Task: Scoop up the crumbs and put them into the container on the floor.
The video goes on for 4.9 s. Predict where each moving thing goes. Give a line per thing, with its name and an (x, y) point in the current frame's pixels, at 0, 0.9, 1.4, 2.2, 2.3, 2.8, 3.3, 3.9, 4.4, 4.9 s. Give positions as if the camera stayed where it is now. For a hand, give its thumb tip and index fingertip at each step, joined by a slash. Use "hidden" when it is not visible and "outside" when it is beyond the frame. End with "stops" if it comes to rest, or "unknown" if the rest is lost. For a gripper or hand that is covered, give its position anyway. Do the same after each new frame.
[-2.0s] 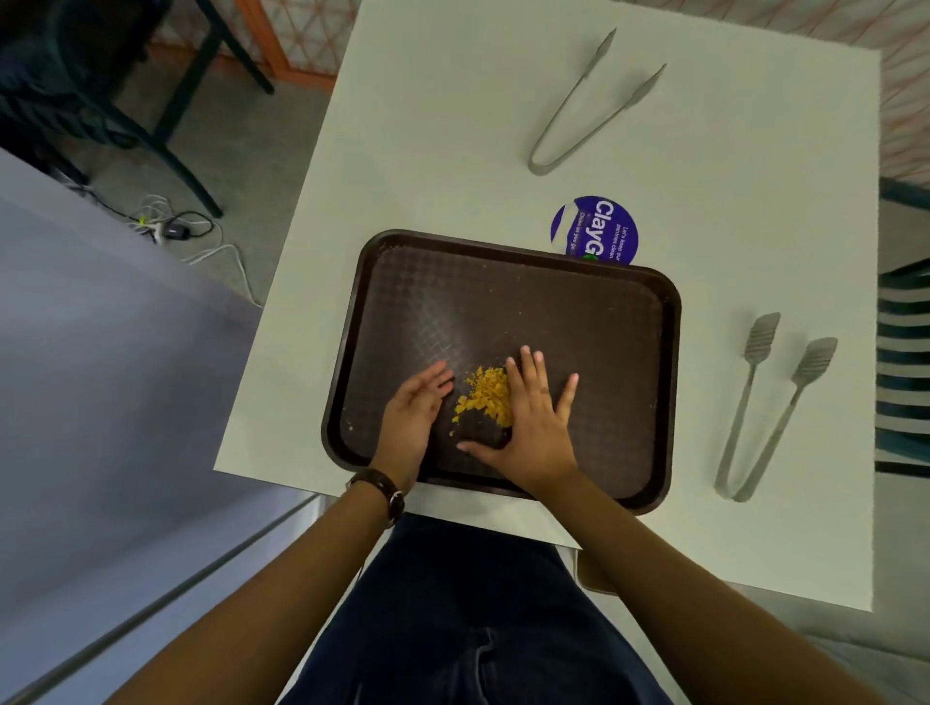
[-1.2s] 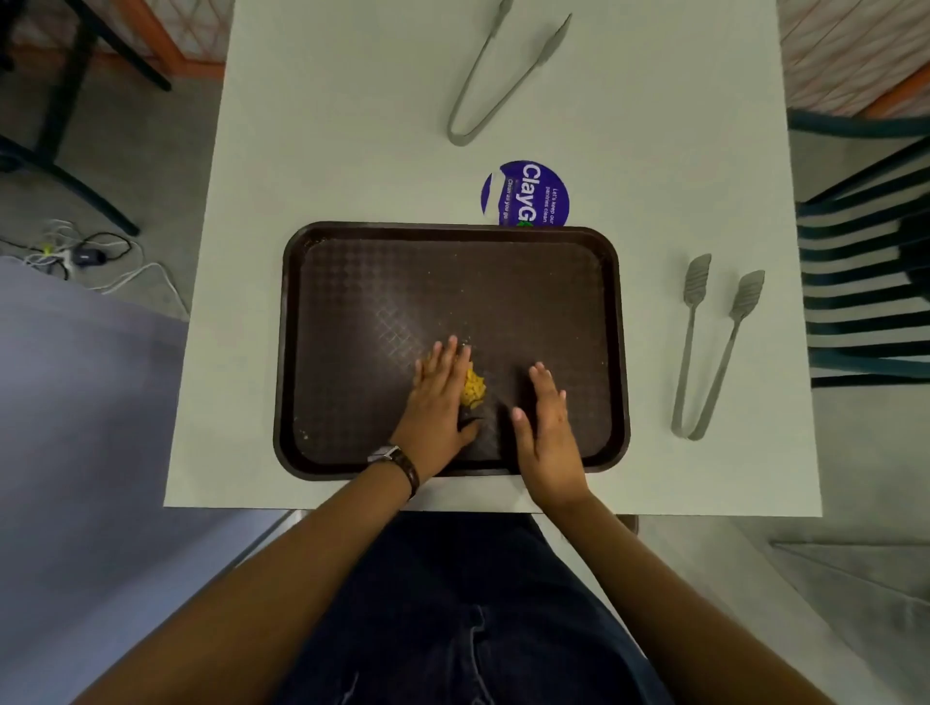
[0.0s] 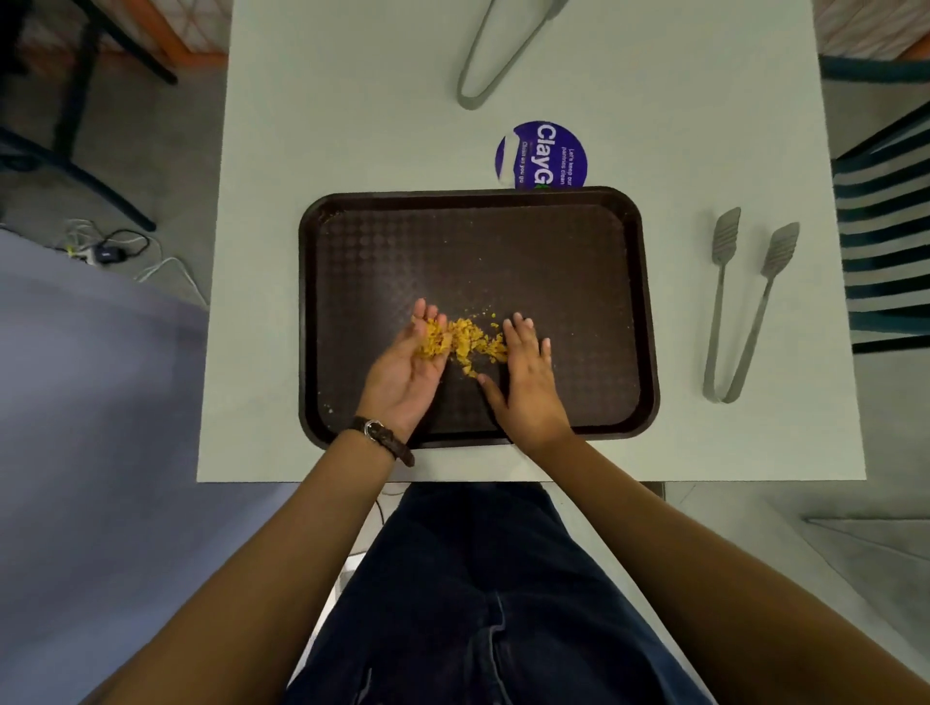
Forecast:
pile of yellow crumbs: (472, 343) (442, 341) (468, 345) stops
larger handful of yellow crumbs: (434, 340) (396, 343) (411, 328) (640, 518) (663, 558) (634, 499) (614, 475) (614, 475) hidden hidden
smaller handful of yellow crumbs: hidden hidden (492, 308) (738, 521) (763, 559) (683, 508) hidden hidden hidden hidden
left hand: (424, 323)/(431, 303) (375, 323)/(395, 303) (393, 309)/(419, 290) (659, 525)/(700, 520) (690, 570)/(721, 560) (653, 499)/(648, 491) (663, 493)/(667, 483) (678, 593)/(708, 553) (439, 389)/(478, 362) (442, 324)/(471, 313)
right hand: (482, 371)/(508, 319) (469, 344)/(452, 327) (500, 308)/(493, 288) (751, 515)/(729, 502) (775, 549)/(756, 541) (689, 504)/(678, 496) (709, 504)/(684, 497) (842, 589)/(775, 565) (579, 391)/(535, 381) (437, 345)/(424, 303)

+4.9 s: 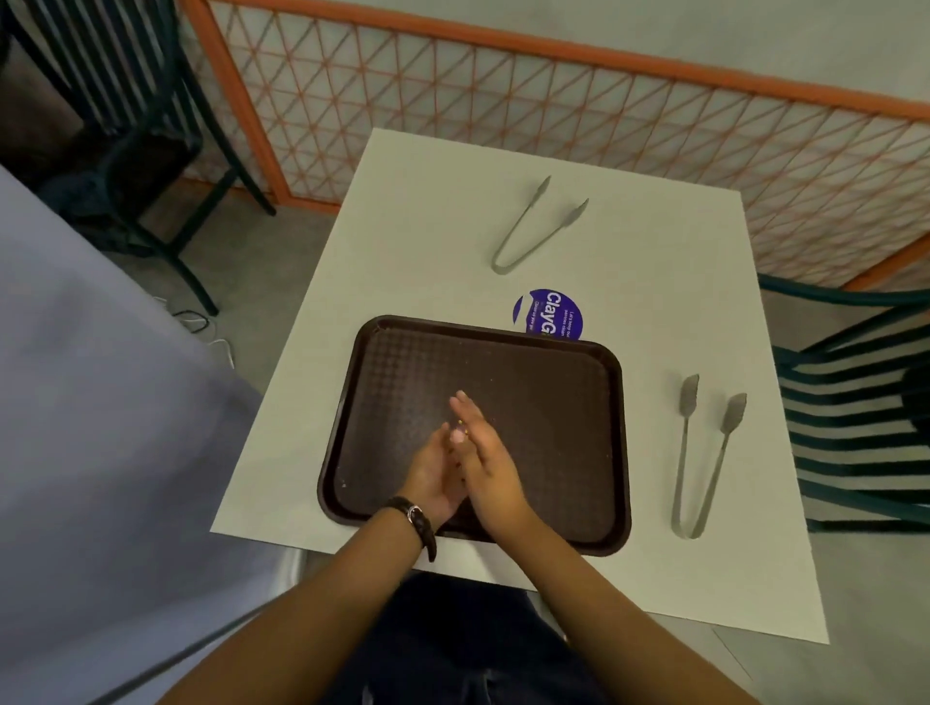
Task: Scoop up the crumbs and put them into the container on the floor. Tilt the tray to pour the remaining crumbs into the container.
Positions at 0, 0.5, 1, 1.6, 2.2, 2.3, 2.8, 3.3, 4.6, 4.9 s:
brown plastic tray: (478, 429) (478, 429) (478, 429) (478, 429) (499, 511) (500, 536) outside outside outside outside
pile of yellow crumbs: (471, 448) (471, 448) (471, 448) (471, 448) (494, 535) (500, 562) outside outside (582, 617) (582, 617)
left hand: (455, 423)/(479, 419) (471, 405)/(476, 401) (478, 382)/(494, 358) (416, 390)/(432, 378) (417, 465)/(423, 437) (409, 502)/(400, 461) outside outside outside outside
right hand: (451, 436)/(446, 403) (532, 339)/(507, 341) (511, 376)/(482, 384) (490, 513)/(466, 546) (549, 629)/(534, 627) (554, 669)/(547, 646) outside outside outside outside

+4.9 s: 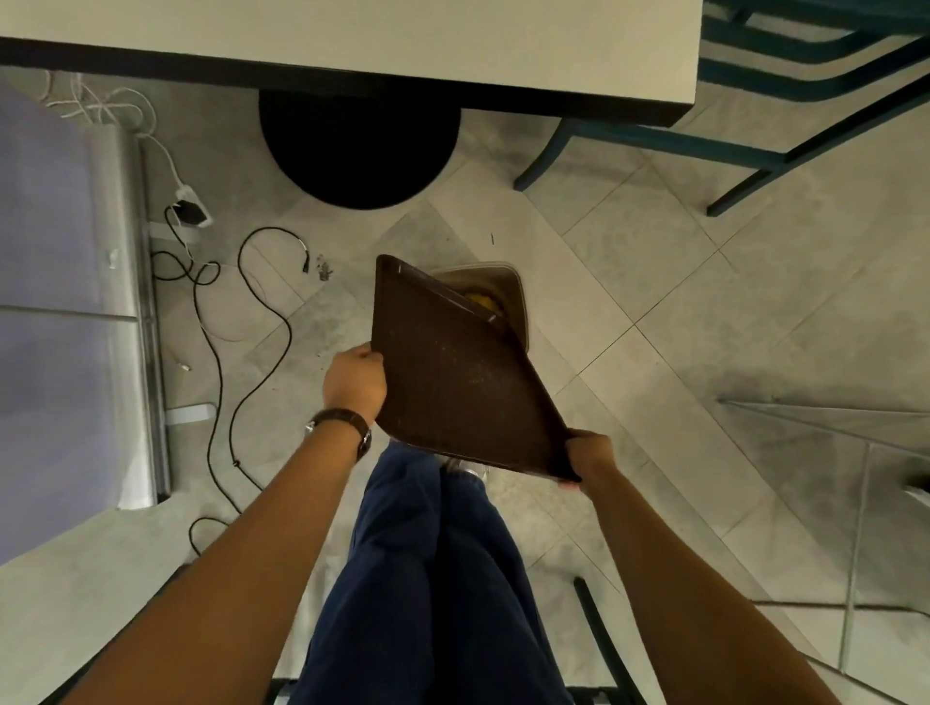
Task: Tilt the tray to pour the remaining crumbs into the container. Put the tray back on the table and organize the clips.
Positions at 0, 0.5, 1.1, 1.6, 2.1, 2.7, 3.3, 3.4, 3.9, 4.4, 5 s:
brown plastic tray: (456, 379) (442, 391) outside hidden outside outside outside outside outside outside outside
left hand: (374, 358)/(395, 367) (330, 352)/(346, 362) outside unknown
right hand: (572, 454)/(558, 439) (582, 461)/(563, 446) outside unknown

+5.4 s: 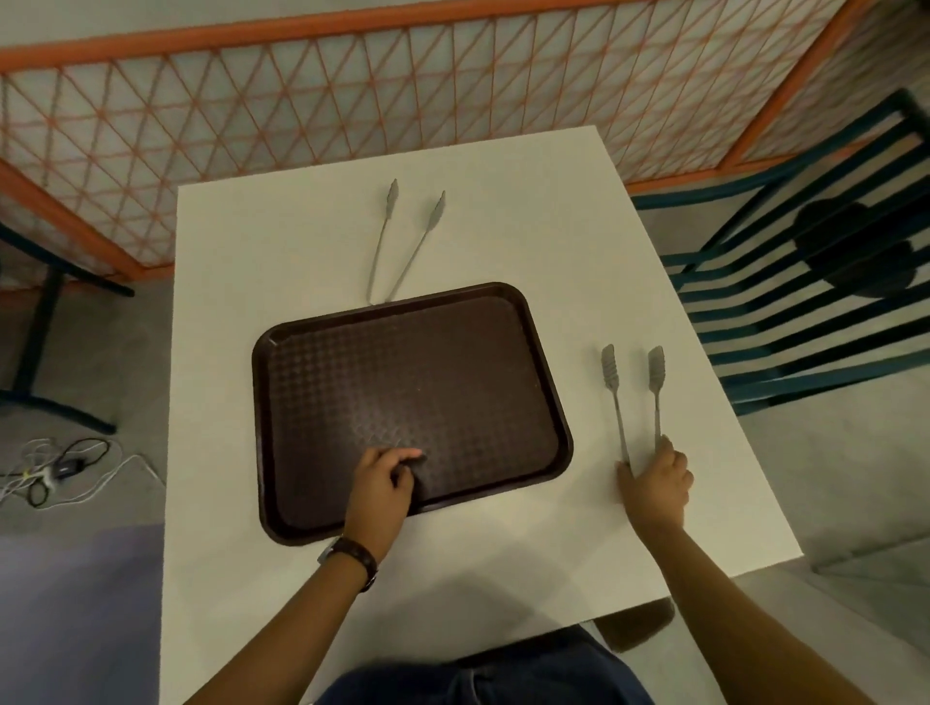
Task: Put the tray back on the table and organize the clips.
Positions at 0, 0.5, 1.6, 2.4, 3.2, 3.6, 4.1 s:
metal tongs with narrow tips: (400, 249) (397, 253) (361, 334) (329, 438) (330, 438) (345, 403) (352, 399)
metal tongs with wide slotted tips: (638, 414) (583, 412) (461, 395) (449, 391) (450, 392) (448, 396) (450, 400)
left hand: (403, 465)/(421, 451) (384, 322)/(399, 309) (366, 374)/(317, 348) (350, 492)/(293, 479) (356, 489)/(298, 481) (368, 437)/(310, 436) (385, 445)/(323, 436)
right hand: (619, 462)/(661, 442) (574, 459)/(613, 427) (477, 441)/(496, 396) (451, 439)/(478, 401) (432, 438)/(476, 404) (445, 444)/(481, 408) (459, 439)/(484, 409)

